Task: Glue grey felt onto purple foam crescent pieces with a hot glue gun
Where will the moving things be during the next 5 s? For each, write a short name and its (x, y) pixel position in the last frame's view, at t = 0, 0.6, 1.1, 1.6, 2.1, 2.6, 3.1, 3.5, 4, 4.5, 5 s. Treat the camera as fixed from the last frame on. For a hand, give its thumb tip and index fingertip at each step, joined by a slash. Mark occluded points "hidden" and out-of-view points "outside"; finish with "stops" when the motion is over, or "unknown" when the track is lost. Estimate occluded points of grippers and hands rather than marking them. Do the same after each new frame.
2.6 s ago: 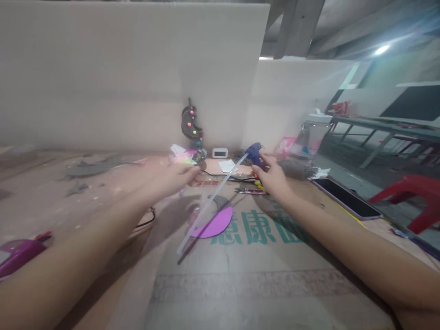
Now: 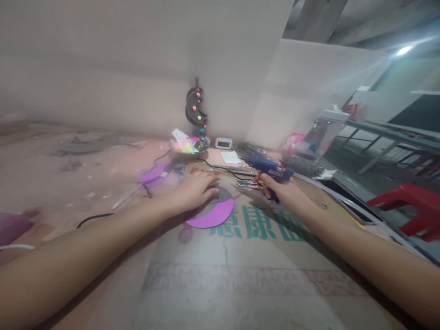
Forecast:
blue hot glue gun with glue stick: (270, 169) (272, 179) (268, 181) (270, 171) (269, 149) (242, 151) stops
purple foam and grey felt crescent: (219, 210) (233, 198) (224, 207) (227, 211) (224, 217) (225, 215) (225, 214) (223, 215) (223, 217) (228, 219) (232, 207)
left hand: (220, 190)/(221, 180) (218, 180)/(218, 185) (218, 185)/(220, 185) (220, 188)/(224, 191) (221, 191)/(220, 197) (221, 191)/(221, 197) (221, 190)/(221, 196) (220, 191)/(221, 197) (219, 192)/(221, 197) (221, 195)/(224, 199) (222, 186)/(224, 193)
right hand: (261, 173)/(258, 182) (265, 186)/(260, 192) (260, 187)/(255, 195) (257, 182)/(257, 186) (261, 156)/(267, 163) (240, 157)/(243, 161) (255, 163)/(254, 162) (244, 189)/(236, 184) (240, 195)/(240, 199) (239, 192)/(241, 196) (246, 185)/(249, 196)

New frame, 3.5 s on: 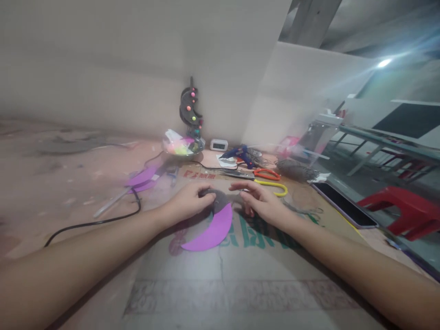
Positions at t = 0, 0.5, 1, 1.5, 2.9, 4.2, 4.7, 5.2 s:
purple foam and grey felt crescent: (218, 222) (218, 224) (223, 227) (228, 213) (232, 209) (236, 227) (237, 224) (235, 223)
left hand: (215, 197)/(216, 202) (214, 198)/(216, 202) (216, 200)/(219, 204) (217, 191)/(219, 197) (196, 173)/(200, 164) (225, 202)/(218, 213) (225, 199)/(217, 211) (223, 198)/(217, 210)
right hand: (240, 194)/(232, 188) (236, 200)/(236, 204) (235, 197)/(236, 201) (242, 189)/(245, 201) (238, 196)/(245, 207) (238, 197)/(237, 200) (247, 186)/(243, 185) (252, 183)/(251, 181)

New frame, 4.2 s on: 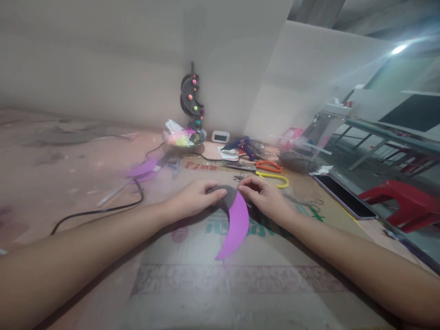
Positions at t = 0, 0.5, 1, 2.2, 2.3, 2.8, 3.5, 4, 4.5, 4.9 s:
purple foam and grey felt crescent: (237, 216) (238, 214) (237, 212) (236, 218) (236, 218) (237, 205) (236, 218) (237, 213) (238, 202) (240, 213)
left hand: (227, 192)/(220, 203) (227, 190)/(218, 202) (225, 188)/(219, 200) (227, 195)/(219, 202) (227, 195)/(219, 203) (223, 182)/(214, 194) (227, 191)/(224, 198) (226, 187)/(223, 197) (222, 177)/(212, 193) (227, 188)/(216, 200)
right hand: (240, 187)/(239, 191) (249, 176)/(245, 176) (255, 173)/(254, 172) (236, 190)/(238, 197) (236, 190)/(240, 198) (245, 177)/(252, 192) (235, 191)/(237, 198) (240, 183)/(244, 200) (235, 191)/(242, 201) (237, 188)/(236, 195)

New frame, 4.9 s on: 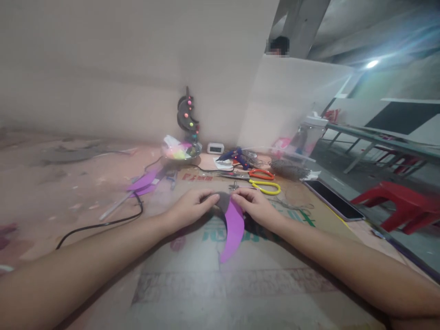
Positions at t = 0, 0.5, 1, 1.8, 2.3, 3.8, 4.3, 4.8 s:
purple foam and grey felt crescent: (234, 220) (233, 223) (232, 211) (229, 198) (222, 195) (222, 190) (230, 189) (225, 192)
left hand: (220, 197)/(211, 209) (220, 200)/(211, 211) (217, 191)/(217, 202) (214, 180)/(217, 193) (207, 182)/(202, 189) (205, 176)/(198, 186) (208, 177)/(201, 188) (210, 183)/(201, 193)
right hand: (230, 196)/(230, 203) (230, 198)/(231, 203) (230, 197)/(233, 201) (246, 199)/(243, 203) (239, 200)/(231, 177) (357, 180)/(322, 167) (249, 209)/(241, 192) (268, 180)/(263, 188)

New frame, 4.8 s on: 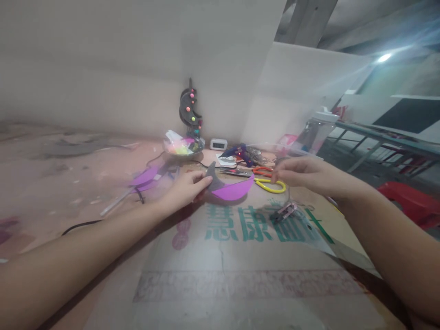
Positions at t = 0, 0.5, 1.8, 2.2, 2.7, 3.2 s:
blue hot glue gun with glue stick: (236, 153) (236, 153) hidden (253, 189) (248, 193) (248, 194)
purple foam and grey felt crescent: (230, 190) (230, 184) (222, 182) (223, 183) (225, 178) (225, 178)
right hand: (276, 178)/(270, 186) (258, 163)/(256, 157) unknown

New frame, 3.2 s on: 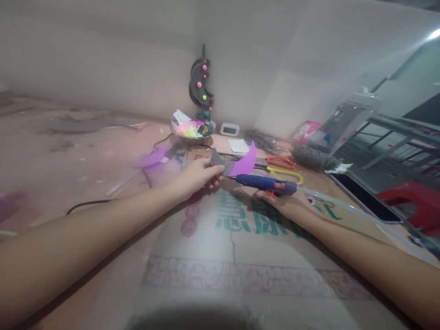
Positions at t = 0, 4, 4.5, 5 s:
blue hot glue gun with glue stick: (265, 184) (273, 175) stops
right hand: (254, 189)/(261, 190) (261, 179)/(266, 184) unknown

